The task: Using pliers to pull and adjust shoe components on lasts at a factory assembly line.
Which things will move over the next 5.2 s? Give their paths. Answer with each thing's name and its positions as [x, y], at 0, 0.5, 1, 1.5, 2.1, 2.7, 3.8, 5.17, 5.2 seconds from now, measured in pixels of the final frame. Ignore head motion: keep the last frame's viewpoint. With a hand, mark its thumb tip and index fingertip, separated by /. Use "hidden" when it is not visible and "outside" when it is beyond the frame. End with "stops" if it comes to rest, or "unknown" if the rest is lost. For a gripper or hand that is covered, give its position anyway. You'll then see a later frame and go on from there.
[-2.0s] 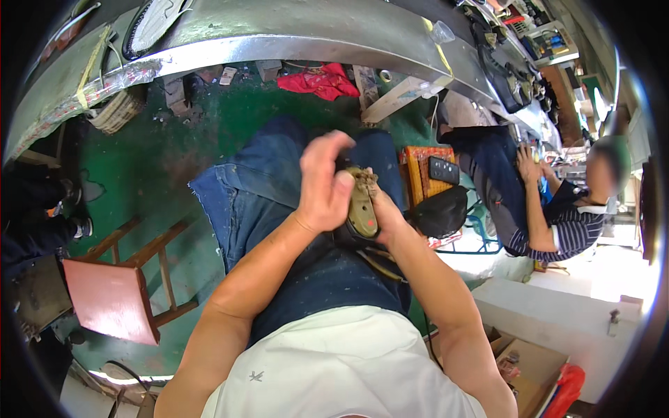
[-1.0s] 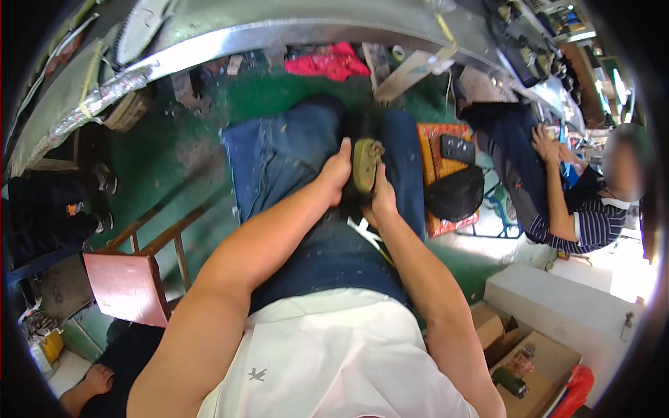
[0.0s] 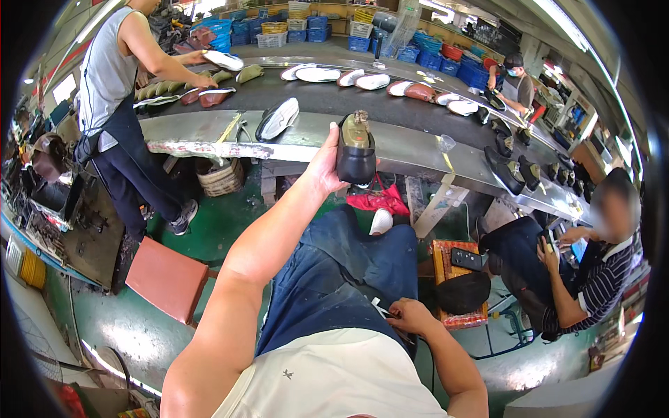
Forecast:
black leather shoe on a last: [356, 149] [375, 131] [383, 150] [400, 153] [388, 136] [396, 124] [439, 109] [446, 117] [446, 117]
pair of brown shoes on lasts: [411, 91] [411, 91] [411, 91] [411, 91] [411, 91] [411, 91] [411, 91] [372, 108] [365, 109]
left hand: [332, 123]/[365, 135] [348, 121]/[379, 130] [356, 142]/[387, 155] [372, 143]/[387, 146] [378, 127]/[393, 140] [378, 119]/[399, 129] [437, 119]/[428, 106] [370, 105]/[357, 103] [360, 108]/[346, 107]
right hand: [386, 322]/[392, 314] [393, 301]/[395, 297] [393, 247]/[396, 236] [427, 181]/[399, 173] [396, 161]/[406, 142] [399, 152]/[410, 128] [462, 150]/[468, 147] stops

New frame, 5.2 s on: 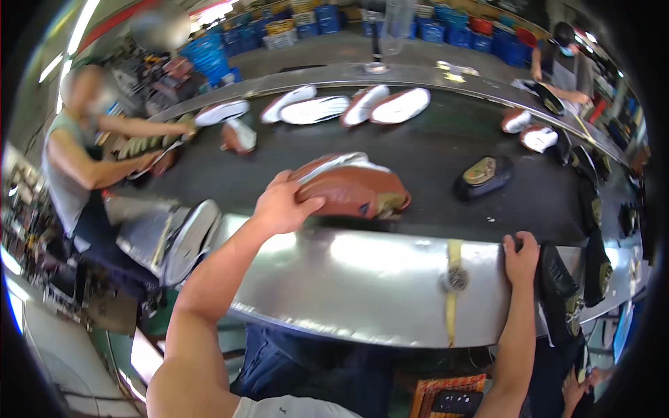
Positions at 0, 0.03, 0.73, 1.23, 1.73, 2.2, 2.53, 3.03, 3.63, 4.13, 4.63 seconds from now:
black leather shoe on a last: [190, 242] [190, 242] [176, 229] [297, 402] [298, 405] [262, 406] [267, 406] [279, 403] stops
pair of brown shoes on lasts: [347, 188] [329, 198] [241, 267] stops
left hand: [335, 193]/[317, 184] [310, 211]/[293, 202] [176, 244]/[172, 237] [287, 408]/[288, 385] [314, 394]/[326, 373] [254, 395]/[267, 370] [261, 392]/[272, 370] [279, 397]/[286, 367] [279, 392]/[286, 362] [276, 384]/[283, 364] [272, 385]/[281, 368]
right hand: [509, 239]/[519, 234] [512, 237]/[522, 233] outside outside outside outside outside outside outside/[294, 415] outside outside/[309, 412]

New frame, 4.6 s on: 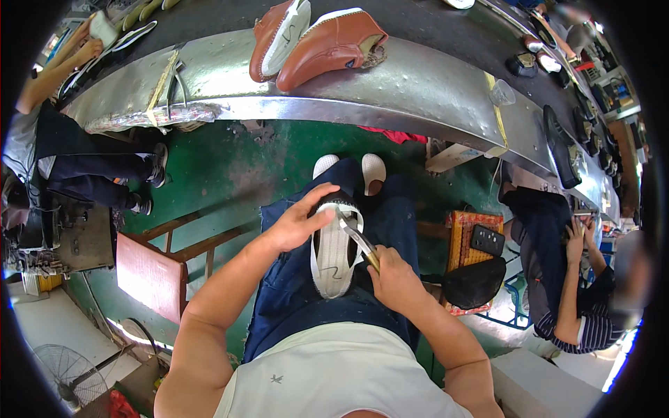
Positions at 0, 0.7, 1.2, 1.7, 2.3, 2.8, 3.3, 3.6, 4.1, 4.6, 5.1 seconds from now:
black leather shoe on a last: [336, 246] [335, 243] [366, 252] [381, 261] [376, 253] [378, 253] [378, 256] [377, 255] [394, 241] [371, 250] [380, 253]
metal lasting pliers: [359, 239] [374, 222] [394, 260] [391, 275] [392, 263] [412, 272] [400, 246] [384, 266] [430, 272] [404, 276] [398, 258]
left hand: [335, 217]/[340, 192] [330, 221]/[322, 191] [341, 264]/[355, 229] [360, 271]/[365, 239] [357, 243]/[359, 235] [369, 263]/[381, 240] [362, 267]/[358, 240] [360, 270]/[356, 242] [383, 254]/[388, 208] [370, 243]/[364, 224] [373, 242]/[366, 243]
right hand: [372, 269]/[377, 250] [372, 256]/[373, 251] [376, 274]/[379, 260] [407, 296]/[408, 274] [403, 290]/[409, 268] [417, 293]/[414, 292] [406, 271]/[407, 267] [391, 289]/[395, 282] [424, 294]/[418, 294] [408, 300]/[407, 293] [402, 285]/[403, 284]

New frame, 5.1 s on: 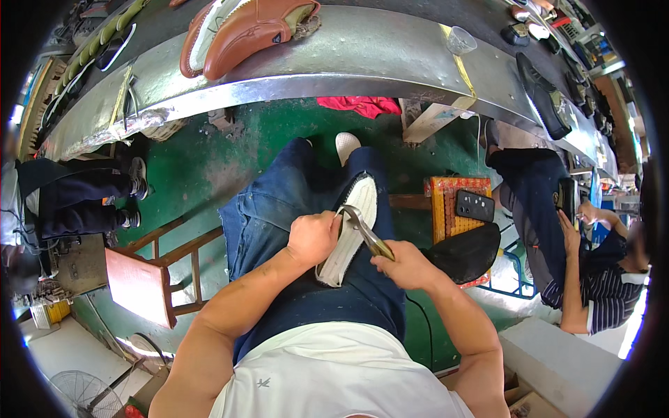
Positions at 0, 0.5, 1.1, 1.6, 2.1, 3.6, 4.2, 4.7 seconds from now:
metal lasting pliers: [367, 233] [367, 231] [357, 246] [367, 206] [359, 253] [358, 223] [359, 274] [370, 249]
left hand: [337, 219]/[331, 222] [327, 201]/[338, 200] [342, 211]/[340, 198] [355, 220]/[342, 205] [357, 219]/[342, 202] [350, 242]/[334, 205] [353, 242]/[335, 207] [337, 264]/[323, 223]
right hand: [375, 262]/[378, 261] [376, 249]/[387, 247] [361, 257]/[351, 262] [383, 223]/[387, 234] [377, 271]/[378, 246] [375, 245]/[380, 248] [371, 294]/[378, 284] [375, 280]/[378, 281]

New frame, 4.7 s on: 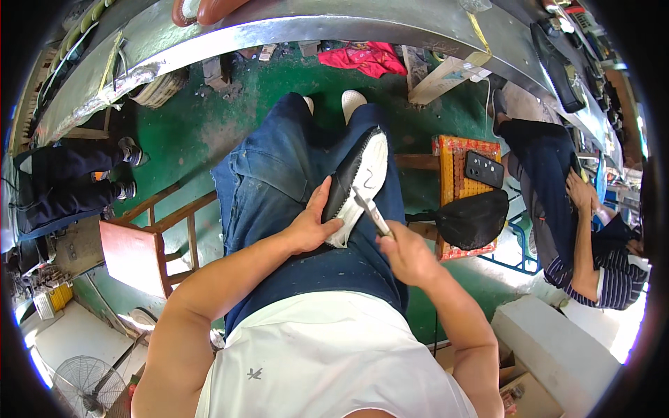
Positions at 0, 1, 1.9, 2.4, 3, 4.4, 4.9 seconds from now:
black leather shoe on a last: [354, 188] [337, 182] [346, 98] outside outside stops
pair of brown shoes on lasts: [204, 9] [204, 9] [204, 9] outside [151, 6] [133, 24] [133, 24]
metal lasting pliers: [373, 213] [371, 234] [366, 228] stops
brown leather shoe on a last: hidden hidden outside outside outside outside [290, 73]
left hand: [341, 223]/[327, 180] [313, 154]/[350, 165] [328, 128]/[343, 107] [241, 17]/[208, 11] [130, 33]/[119, 22] outside [263, 146]/[244, 75]
right hand: [383, 241]/[385, 243] [374, 240]/[379, 223] [390, 211]/[399, 109] outside outside [301, 10]/[334, 2] [355, 122]/[366, 93]

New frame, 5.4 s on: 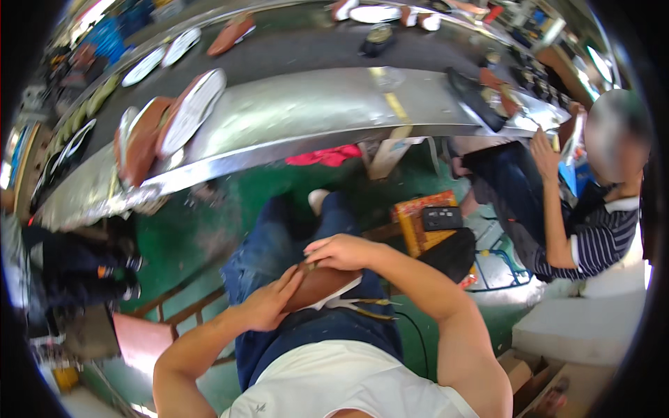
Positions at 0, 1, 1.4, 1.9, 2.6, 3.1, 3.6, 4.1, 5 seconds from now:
metal lasting pliers: [355, 305] [355, 305] [331, 300] [392, 295] [359, 245] [358, 250] [354, 252] [355, 239] [360, 277]
brown leather shoe on a last: [322, 285] [321, 275] [321, 274] [316, 265] [322, 261] [326, 258] [329, 255] [328, 255] [347, 260]
left hand: [285, 312]/[300, 269] [291, 301]/[303, 259] [347, 266]/[349, 237] [316, 250]/[305, 218] [327, 257]/[324, 213] [324, 232]/[322, 210] [326, 226]/[327, 212] [327, 230]/[327, 210] [330, 294]/[319, 256]
right hand: [321, 264]/[310, 261] [327, 207]/[321, 217] [357, 323]/[361, 300] [398, 317]/[394, 297] [359, 268]/[358, 260] [355, 259]/[352, 265] [356, 263]/[358, 254] [352, 250]/[360, 248] [376, 290]/[370, 270]

